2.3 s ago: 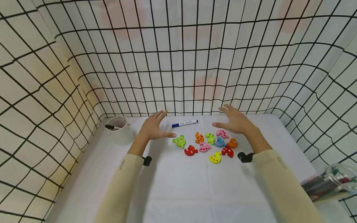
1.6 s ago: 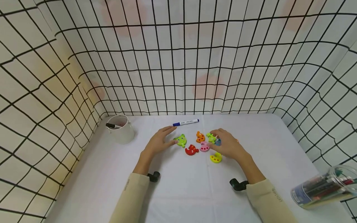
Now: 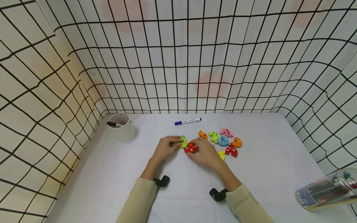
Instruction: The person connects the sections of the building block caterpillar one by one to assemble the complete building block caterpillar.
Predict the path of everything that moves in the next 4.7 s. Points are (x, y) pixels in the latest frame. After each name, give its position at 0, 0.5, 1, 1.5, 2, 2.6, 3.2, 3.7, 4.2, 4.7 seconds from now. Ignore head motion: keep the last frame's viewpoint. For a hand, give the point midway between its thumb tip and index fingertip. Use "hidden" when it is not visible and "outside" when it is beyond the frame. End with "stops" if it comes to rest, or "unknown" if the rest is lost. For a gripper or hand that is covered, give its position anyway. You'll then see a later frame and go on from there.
red caterpillar block: (191, 149) (189, 148) (189, 149) (187, 150) (188, 149) (186, 150) (184, 151) stops
orange dotted caterpillar block: (203, 134) (203, 134) (203, 134) (203, 134) (203, 136) (203, 136) (204, 139) (197, 149) (191, 152) (190, 153)
right hand: (191, 148) (189, 148) (189, 148) (192, 144) (204, 135) (204, 136) (204, 137) (196, 147) (191, 151) (190, 151)

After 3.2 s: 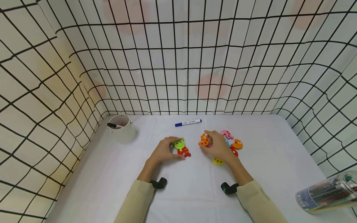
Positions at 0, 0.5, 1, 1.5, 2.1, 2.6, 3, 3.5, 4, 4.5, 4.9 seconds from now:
orange dotted caterpillar block: (204, 141) (197, 151) (192, 154) (190, 154) (188, 155) (186, 157) stops
pink dotted caterpillar block: (209, 148) (209, 148) (209, 148) (209, 148) (209, 148) (209, 149) (208, 149) (207, 149) (202, 147) (193, 150) (191, 151)
right hand: (204, 139) (197, 149) (192, 153) (190, 153) (195, 151) (208, 147) (208, 148) (207, 149) (202, 147) (193, 149) (192, 151)

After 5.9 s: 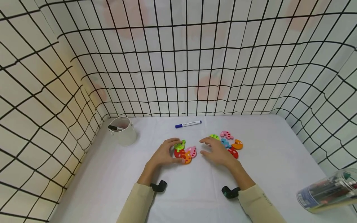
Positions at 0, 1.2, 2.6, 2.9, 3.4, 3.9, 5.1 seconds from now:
green dotted caterpillar block: (215, 138) (215, 140) (197, 147) stops
right hand: (203, 147) (215, 139) (198, 147) (196, 148) (196, 148) (196, 148) (219, 155)

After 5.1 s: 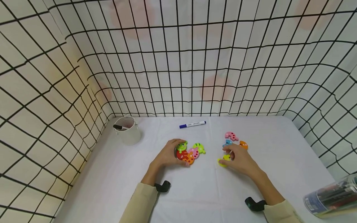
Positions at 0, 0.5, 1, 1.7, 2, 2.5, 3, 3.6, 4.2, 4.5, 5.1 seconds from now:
blue caterpillar block: (228, 144) (228, 144) (229, 145) (227, 145) (222, 143) (210, 147) (203, 149) (202, 150) stops
left hand: (190, 152) (190, 153) (190, 153) (188, 151) (186, 151) (186, 151) stops
right hand: (223, 156) (225, 159) (231, 145) (228, 144) (224, 143) (211, 146) (203, 148) (203, 150) (206, 150) (215, 152) (224, 158)

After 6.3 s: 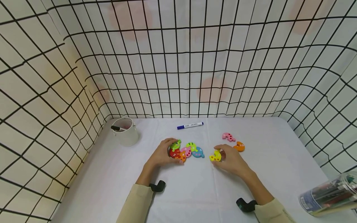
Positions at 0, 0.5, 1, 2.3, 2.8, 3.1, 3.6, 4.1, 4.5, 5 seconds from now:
yellow caterpillar block: (216, 156) (207, 156) (204, 156) (203, 159) stops
red caterpillar block: (234, 155) (234, 155) (234, 155) (231, 154) (229, 155) (228, 154) (222, 151) (212, 149) (209, 152) (208, 153)
right hand: (216, 156) (208, 155) (205, 155) (229, 151) (230, 156) (229, 155) (223, 152) (214, 150) (210, 153) (209, 155)

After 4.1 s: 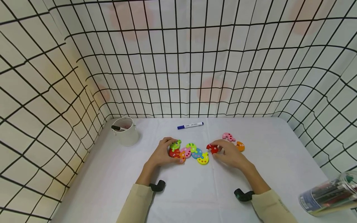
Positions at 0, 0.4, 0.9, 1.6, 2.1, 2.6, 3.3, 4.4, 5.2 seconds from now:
pink dotted caterpillar block: (229, 137) (229, 137) (229, 137) (229, 137) (229, 137) (228, 137) (227, 138) (215, 143) (214, 147)
right hand: (214, 150) (210, 153) (209, 155) (219, 147) (228, 138) (231, 136) (229, 138) (218, 144) (216, 147)

